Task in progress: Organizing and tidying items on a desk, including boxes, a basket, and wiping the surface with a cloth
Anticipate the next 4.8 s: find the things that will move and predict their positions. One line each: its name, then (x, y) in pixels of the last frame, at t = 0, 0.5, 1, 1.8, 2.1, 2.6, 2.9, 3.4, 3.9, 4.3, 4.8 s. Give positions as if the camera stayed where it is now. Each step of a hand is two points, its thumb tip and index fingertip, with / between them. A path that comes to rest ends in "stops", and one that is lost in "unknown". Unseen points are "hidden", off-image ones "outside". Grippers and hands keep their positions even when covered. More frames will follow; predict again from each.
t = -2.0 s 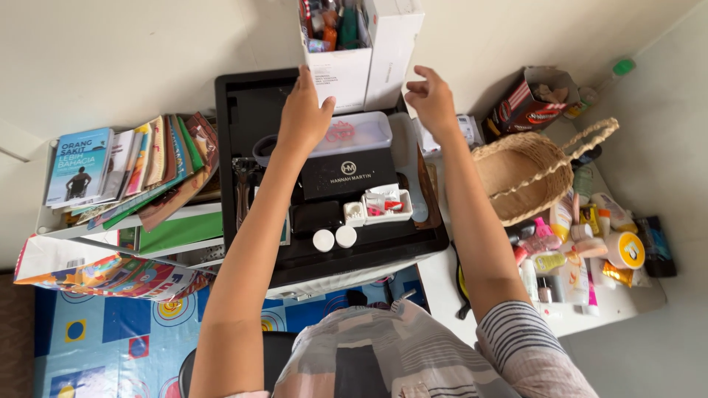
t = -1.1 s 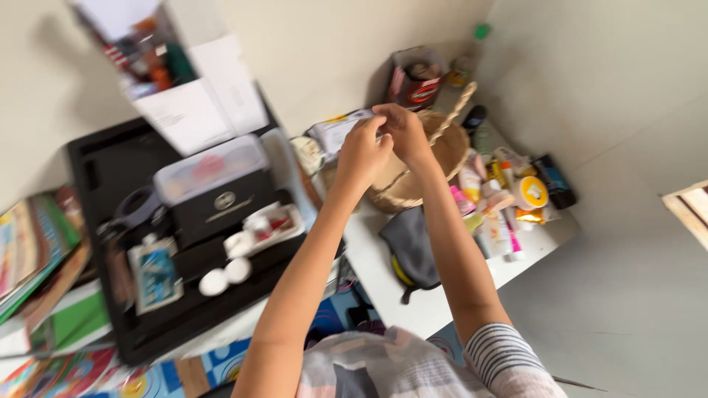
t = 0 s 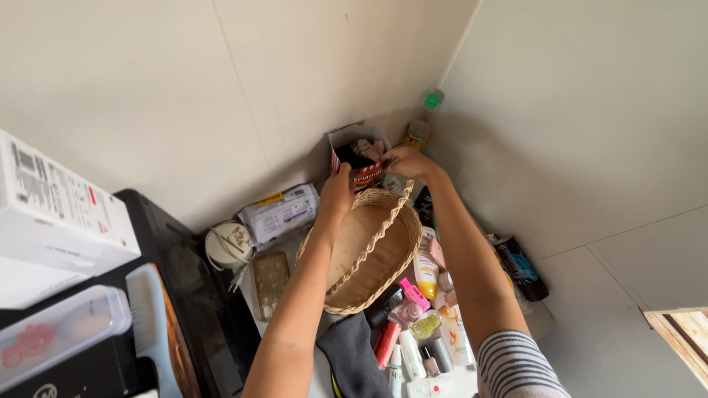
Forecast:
brown Selamat chocolate box: (360, 157) (354, 133) (319, 189) outside outside outside outside outside outside outside outside
white cardboard organizer box: (55, 227) (55, 227) (55, 227) (55, 227) (55, 227) (55, 227) (55, 227) (32, 221) (18, 230) (36, 223) (71, 236)
left hand: (351, 182)/(350, 169) (333, 147)/(332, 142) (180, 288)/(171, 270) unknown
right hand: (381, 165)/(379, 155) (383, 131)/(388, 95) (332, 269)/(348, 177) outside outside outside outside (84, 263)/(90, 227) (53, 275)/(58, 216) (61, 273)/(76, 223) (96, 311)/(128, 270)

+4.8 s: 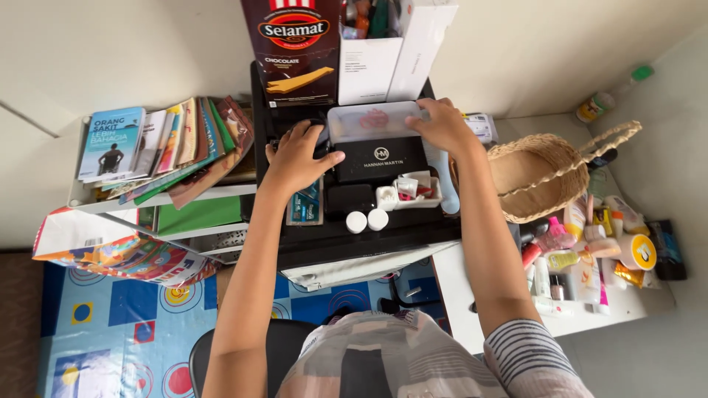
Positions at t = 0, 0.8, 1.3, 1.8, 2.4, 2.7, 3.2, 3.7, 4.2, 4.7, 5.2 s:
gray cleaning cloth: (487, 269) (487, 269) (487, 269) (471, 259) (490, 278) (542, 288) (560, 276) (497, 265) (458, 274) stops
left hand: (341, 153)/(323, 126) (428, 197)/(411, 156) (537, 268)/(532, 242) (487, 291)/(492, 271) (527, 288)/(522, 273) (525, 250)/(529, 242) (531, 247)/(514, 228) (520, 256)/(515, 246) (500, 284)/(500, 284) (455, 297)/(458, 291) (335, 252)/(335, 244)
right hand: (407, 122)/(417, 107) (466, 163)/(468, 138) (529, 247)/(522, 231) (492, 281)/(488, 261) (523, 270)/(516, 263) (613, 261)/(590, 264) (638, 257)/(612, 259) (567, 262)/(574, 235) (534, 242)/(550, 227) (491, 235)/(488, 229) (407, 204)/(400, 192)

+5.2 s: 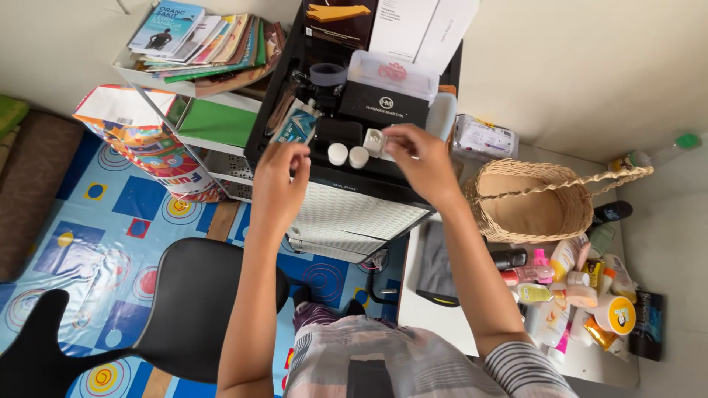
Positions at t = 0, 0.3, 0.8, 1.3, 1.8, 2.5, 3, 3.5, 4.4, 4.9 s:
blue spouted sachet and razors: (293, 124) (296, 119) (297, 100) (278, 92) (342, 80) (464, 234) (460, 209) (459, 218) (467, 231) (464, 226)
watches with gray and black straps: (327, 75) (327, 75) (318, 57) (320, 54) (371, 53) (486, 243) (473, 221) (497, 237) (493, 243) hidden
left hand: (306, 161)/(308, 154) (305, 144)/(299, 117) (306, 138)/(294, 109) (276, 118)/(275, 116) (329, 115)/(327, 113) (462, 249)/(461, 246) (456, 227)/(462, 211) (465, 238)/(457, 223) (465, 248)/(465, 216) (475, 241)/(482, 226)
right hand: (387, 145)/(384, 130) (330, 105)/(325, 78) (322, 104)/(316, 55) (318, 97)/(321, 76) (367, 94)/(375, 52) (466, 250)/(478, 233) (458, 235)/(475, 216) (483, 243)/(501, 238) (497, 257)/(497, 244) (497, 197)/(501, 195)

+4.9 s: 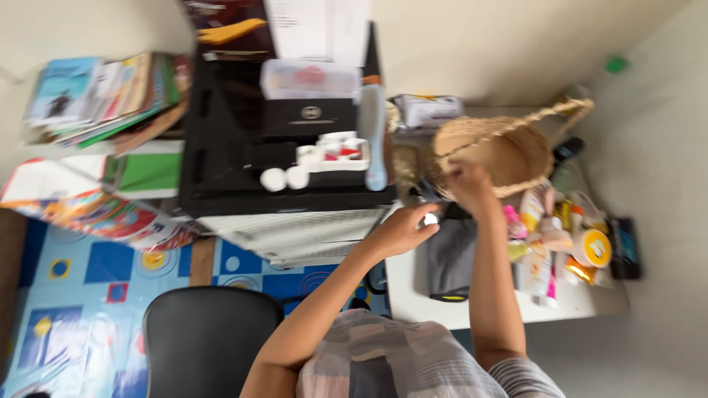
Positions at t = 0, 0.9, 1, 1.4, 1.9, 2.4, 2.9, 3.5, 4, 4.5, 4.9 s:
clear plastic case with pink contents: (310, 78) (309, 76) (309, 75) (329, 70) (369, 64) (478, 152) (496, 222) stops
black Hannah Martin box: (310, 116) (310, 116) (310, 116) (317, 112) (310, 105) (406, 162) (466, 203) (415, 227) (414, 221) (424, 234) (427, 230)
left hand: (434, 227)/(439, 208) (279, 145)/(281, 112) (286, 129)/(269, 92) (303, 128)/(271, 81) (298, 133)/(276, 89) (379, 200)/(380, 125) (459, 227)/(446, 183) (426, 250)/(398, 225) (428, 237)/(397, 220) (431, 257)/(414, 220) (423, 237)/(424, 217)
right hand: (449, 172)/(454, 168) (315, 93)/(328, 55) (311, 93)/(328, 57) (332, 78)/(359, 51) (374, 71)/(399, 57) (496, 162)/(510, 156) (489, 219)/(497, 217) (480, 237)/(509, 229) (431, 264)/(449, 242) (473, 238)/(478, 224) (467, 196)/(468, 187)

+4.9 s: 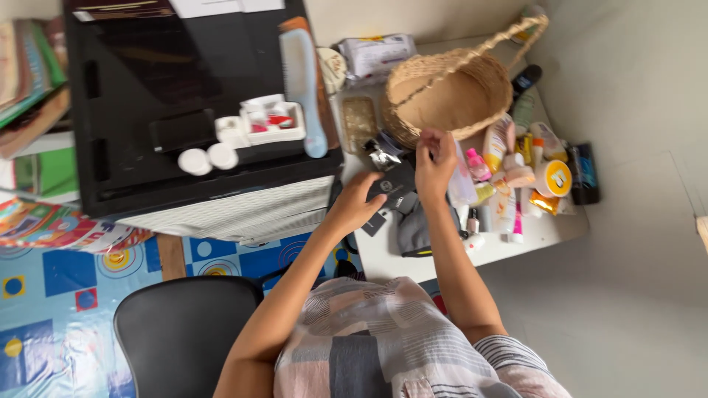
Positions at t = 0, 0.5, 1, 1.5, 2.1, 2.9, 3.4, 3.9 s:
black Hannah Martin box: (393, 184) (378, 193) stops
small white tray of packets: (264, 123) (264, 123) (279, 99) (288, 87) (423, 124) (436, 165) (439, 155) (425, 153)
blue and brown combs: (305, 88) (305, 88) (304, 52) (320, 49) (455, 103) (479, 148) (485, 146) (478, 155)
pair of small white-capped bottles: (208, 159) (208, 159) (227, 153) (236, 133) (396, 189) (419, 218) (418, 206) (374, 227)
small black case: (183, 130) (183, 130) (198, 124) (207, 102) (383, 147) (417, 184) (418, 176) (418, 174)
left hand: (385, 194)/(384, 172) (230, 167)/(196, 108) (249, 167)/(229, 112) (252, 134)/(228, 91) (396, 198)/(422, 143) (419, 211)/(437, 196) (424, 205)/(438, 171) (425, 186)/(420, 155)
right hand: (425, 143)/(424, 134) (256, 159)/(275, 89) (276, 127)/(306, 91) (285, 120)/(320, 100) (412, 148)/(442, 143) (437, 177)/(461, 162) (459, 174)/(481, 153) (442, 204)/(440, 198)

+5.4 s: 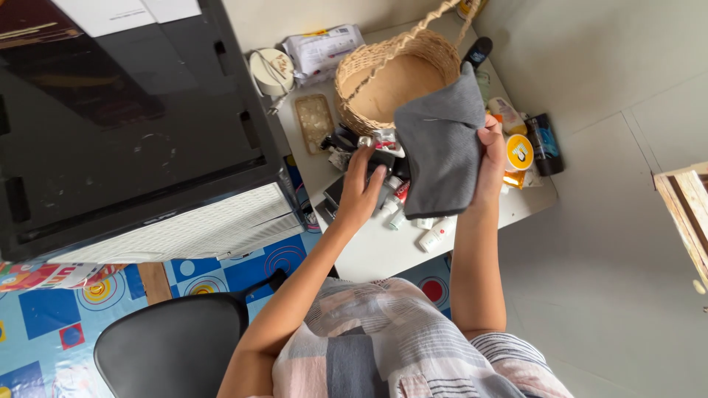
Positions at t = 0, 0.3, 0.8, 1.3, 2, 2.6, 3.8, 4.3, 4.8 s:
gray cleaning cloth: (442, 149) (405, 162) (303, 148) (121, 56) (146, 75) (19, 131) (157, 82) (164, 123) (167, 141)
small black case: (383, 165) (378, 165) (370, 165) (361, 165) stops
left hand: (384, 169)/(377, 146) (385, 145)/(374, 117) (311, 112)/(298, 73) (145, 91)/(142, 95) outside outside (171, 189)/(138, 153) (141, 175)/(123, 147) (144, 180)/(129, 149)
right hand: (481, 132)/(478, 121) (452, 130)/(450, 115) (350, 183)/(361, 122) (296, 99)/(253, 74) (166, 104)/(194, 50) (32, 199)/(8, 147) (174, 114)/(194, 64) (181, 156)/(204, 102) (188, 175)/(208, 122)

